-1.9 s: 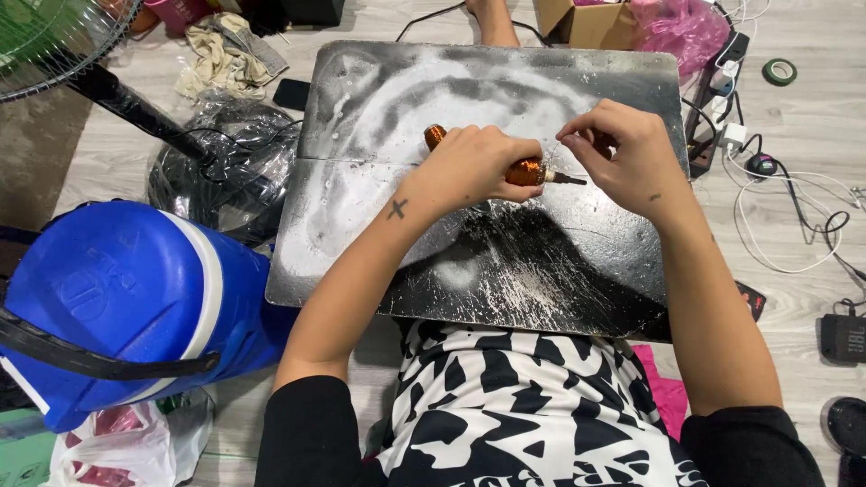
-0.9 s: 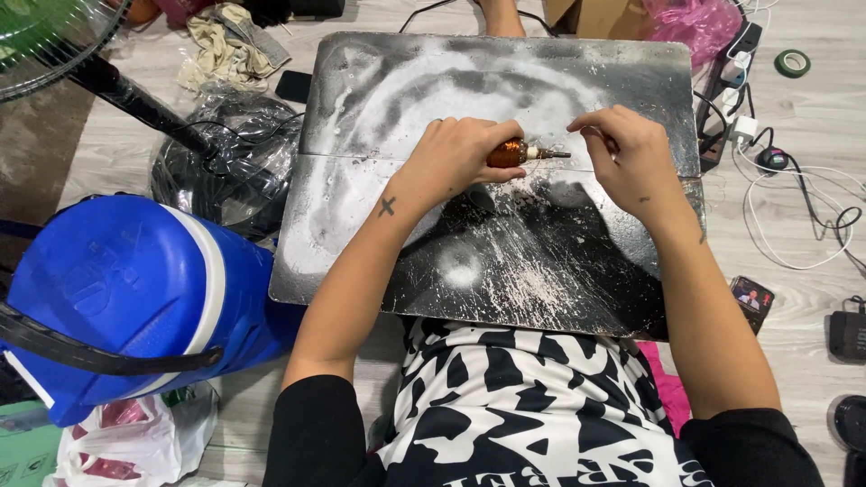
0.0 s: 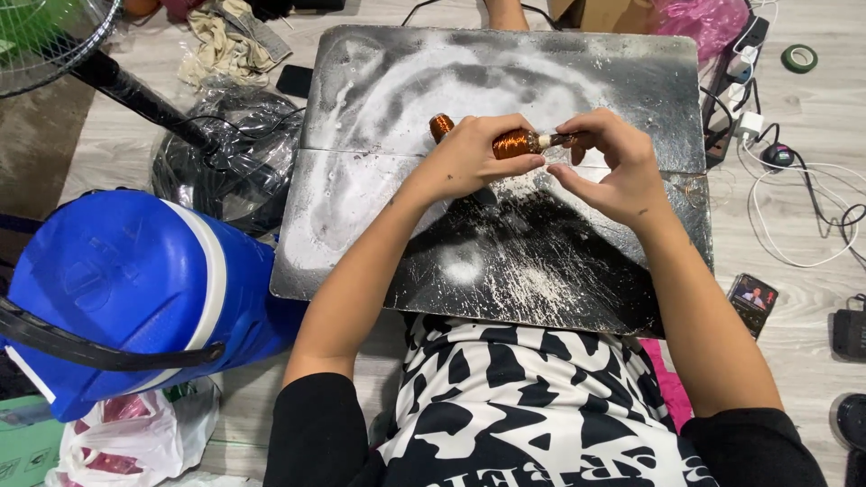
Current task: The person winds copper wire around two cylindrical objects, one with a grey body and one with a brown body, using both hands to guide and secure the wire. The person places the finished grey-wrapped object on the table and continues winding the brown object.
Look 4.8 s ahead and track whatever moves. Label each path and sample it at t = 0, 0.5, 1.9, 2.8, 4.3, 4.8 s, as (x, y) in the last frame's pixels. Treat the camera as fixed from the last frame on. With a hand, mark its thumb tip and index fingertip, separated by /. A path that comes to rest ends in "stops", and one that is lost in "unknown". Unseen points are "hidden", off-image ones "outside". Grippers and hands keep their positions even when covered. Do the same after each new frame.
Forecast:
copper-wound motor armature with metal shaft: (510, 143) (502, 137) (516, 162) (510, 154) (524, 161) (517, 159)
left hand: (535, 156)/(532, 143) (528, 152)/(521, 142) (539, 187)/(548, 164) (528, 172)/(529, 156) (533, 182)/(533, 134) (534, 178)/(535, 143)
right hand: (550, 160)/(558, 127) (581, 152)/(588, 119) (580, 151)/(570, 141) (590, 149)/(579, 140) (561, 181)/(535, 154) (578, 163)/(559, 141)

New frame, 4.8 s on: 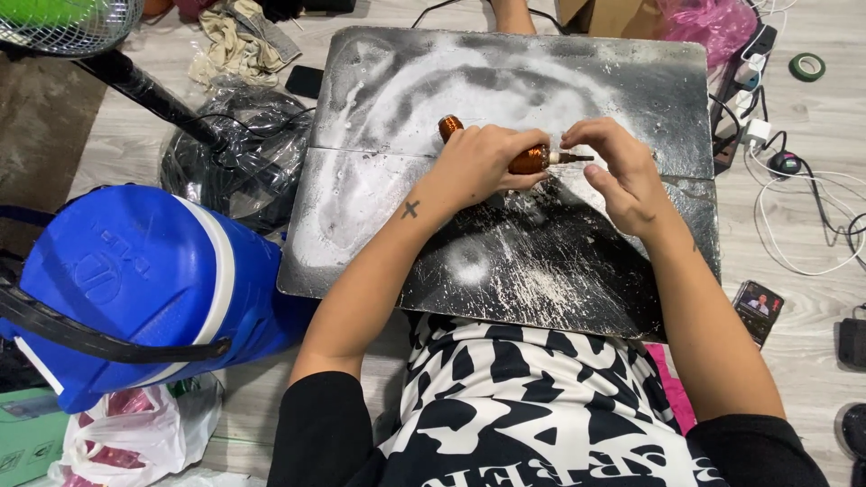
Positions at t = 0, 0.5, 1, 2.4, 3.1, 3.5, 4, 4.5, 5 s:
copper-wound motor armature with metal shaft: (525, 160) (518, 157) (513, 159) (504, 143) (520, 156) (523, 152) (514, 139) stops
left hand: (542, 178)/(543, 144) (540, 174)/(542, 161) (534, 177)/(540, 166) (538, 157)/(539, 134) (546, 173)/(535, 154) (543, 168)/(535, 149) (538, 155)/(526, 140) stops
right hand: (587, 164)/(567, 141) (587, 181)/(559, 130) (556, 183)/(550, 152) (653, 120)/(648, 114) (663, 161)/(643, 101) (565, 158)/(564, 144) (579, 140)/(581, 144) (568, 151)/(564, 149) (568, 149)/(563, 158)

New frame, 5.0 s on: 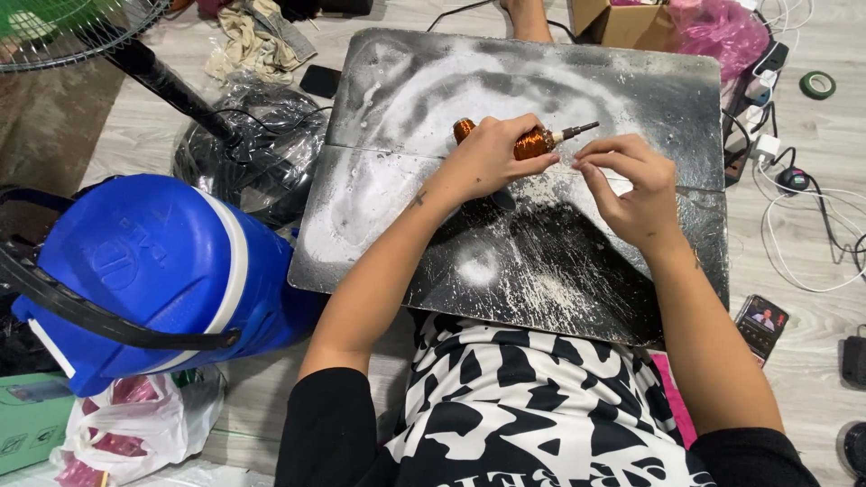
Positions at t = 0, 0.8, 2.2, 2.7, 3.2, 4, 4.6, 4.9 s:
copper-wound motor armature with metal shaft: (529, 143) (541, 177) (513, 117) (518, 119) (521, 126) (560, 183) (578, 195) (548, 132)
left hand: (549, 157)/(535, 146) (553, 193)/(563, 156) (534, 118)/(535, 125) (544, 155)/(545, 112) (527, 155)/(541, 119) (539, 183)/(558, 167) (565, 185)/(587, 164) (526, 127)/(533, 98)
right hand: (582, 157)/(577, 166) (596, 163)/(570, 169) (582, 170)/(586, 170) (592, 172)/(583, 164) (573, 175)/(564, 180) (598, 175)/(580, 173) (613, 155)/(604, 144) (582, 182)/(562, 173)

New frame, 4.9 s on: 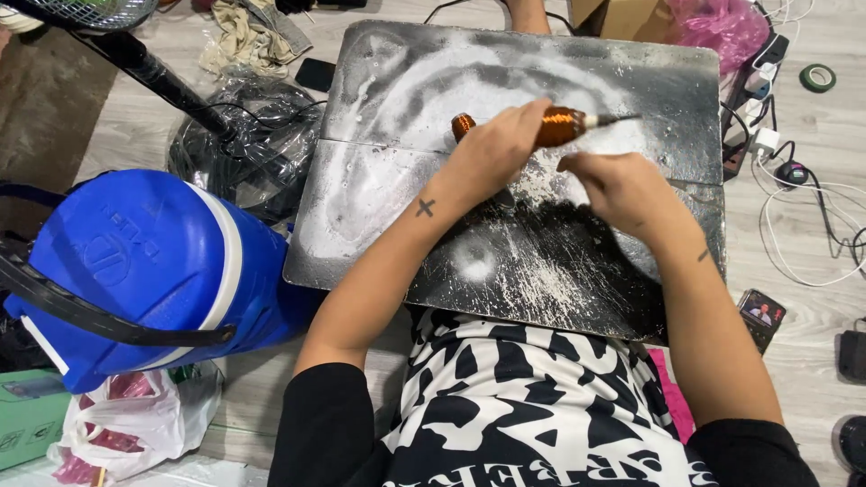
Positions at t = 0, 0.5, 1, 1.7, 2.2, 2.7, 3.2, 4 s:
copper-wound motor armature with metal shaft: (551, 127) (560, 173) (541, 120) (565, 170) (553, 164) (564, 148) (557, 164) (552, 129)
left hand: (528, 122)/(535, 93) (538, 157)/(555, 148) (523, 124)/(537, 92) (567, 160)/(583, 134) (530, 157)/(549, 133) (550, 147)/(573, 110) (530, 156)/(555, 142) (532, 140)/(551, 100)
right hand: (584, 178)/(564, 169) (615, 133)/(606, 137) (578, 170)/(569, 178) (597, 167)/(581, 150) (597, 148)/(590, 147) (590, 167)/(580, 173) (598, 155)/(589, 155) (580, 186)/(565, 182)

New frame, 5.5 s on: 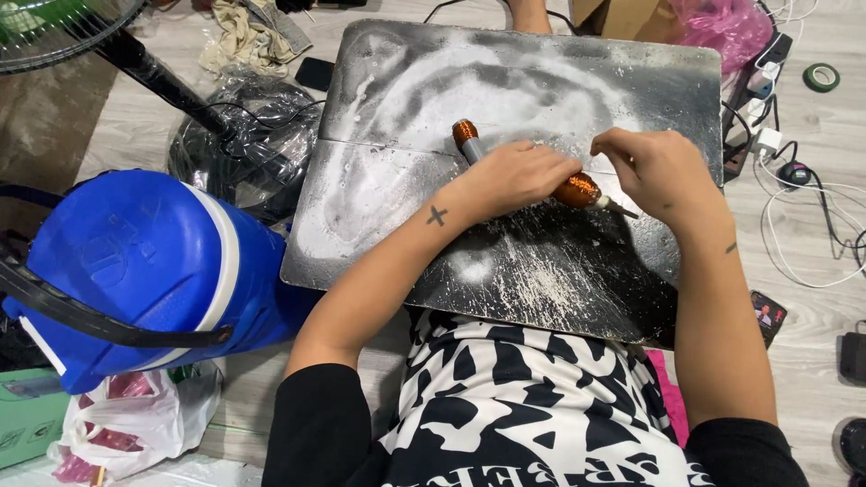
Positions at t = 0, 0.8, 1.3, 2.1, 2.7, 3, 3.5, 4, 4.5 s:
copper-wound motor armature with metal shaft: (571, 188) (574, 189) (550, 157) (562, 184) (550, 163) (568, 171) (569, 179) stops
left hand: (552, 175)/(578, 155) (549, 171)/(581, 160) (525, 145)/(549, 132) (540, 160)/(568, 154) (526, 148)/(550, 136) (553, 150)/(579, 131) (555, 160)/(578, 148) (543, 165)/(568, 143) (542, 157)/(567, 148)
right hand: (611, 152)/(599, 148) (601, 152)/(590, 152) (594, 158)/(579, 156) (606, 145)/(594, 149) (601, 149)/(587, 153) (585, 191)/(583, 204) (603, 155)/(594, 150) (607, 141)/(593, 136) (601, 152)/(596, 159)

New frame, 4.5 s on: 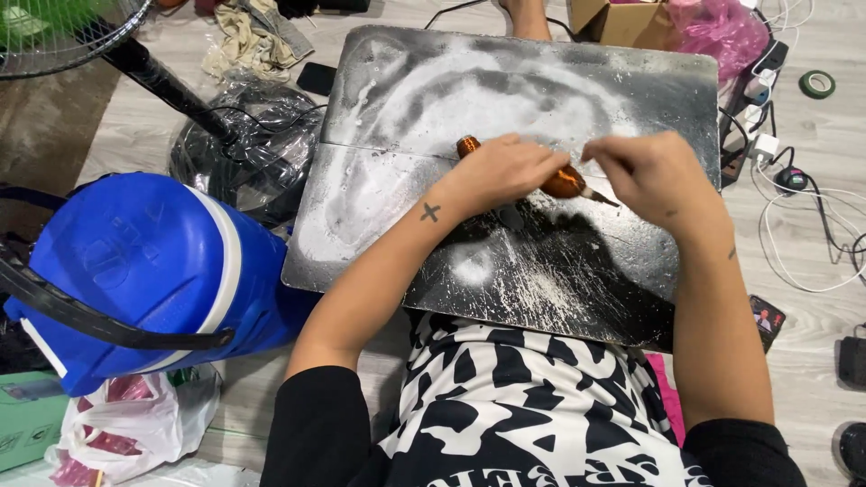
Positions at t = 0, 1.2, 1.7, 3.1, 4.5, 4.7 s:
copper-wound motor armature with metal shaft: (559, 180) (559, 148) (552, 157) (570, 184) (554, 168) (557, 145)
left hand: (539, 157)/(564, 149) (544, 137)/(553, 109) (531, 141)/(556, 124) (554, 167)/(579, 152) (534, 158)/(553, 139) (547, 153)/(565, 125)
right hand: (597, 153)/(592, 159) (582, 219)/(559, 217) (571, 217)/(549, 211) (610, 150)/(590, 142) (615, 144)/(599, 139) (598, 170)/(581, 158)

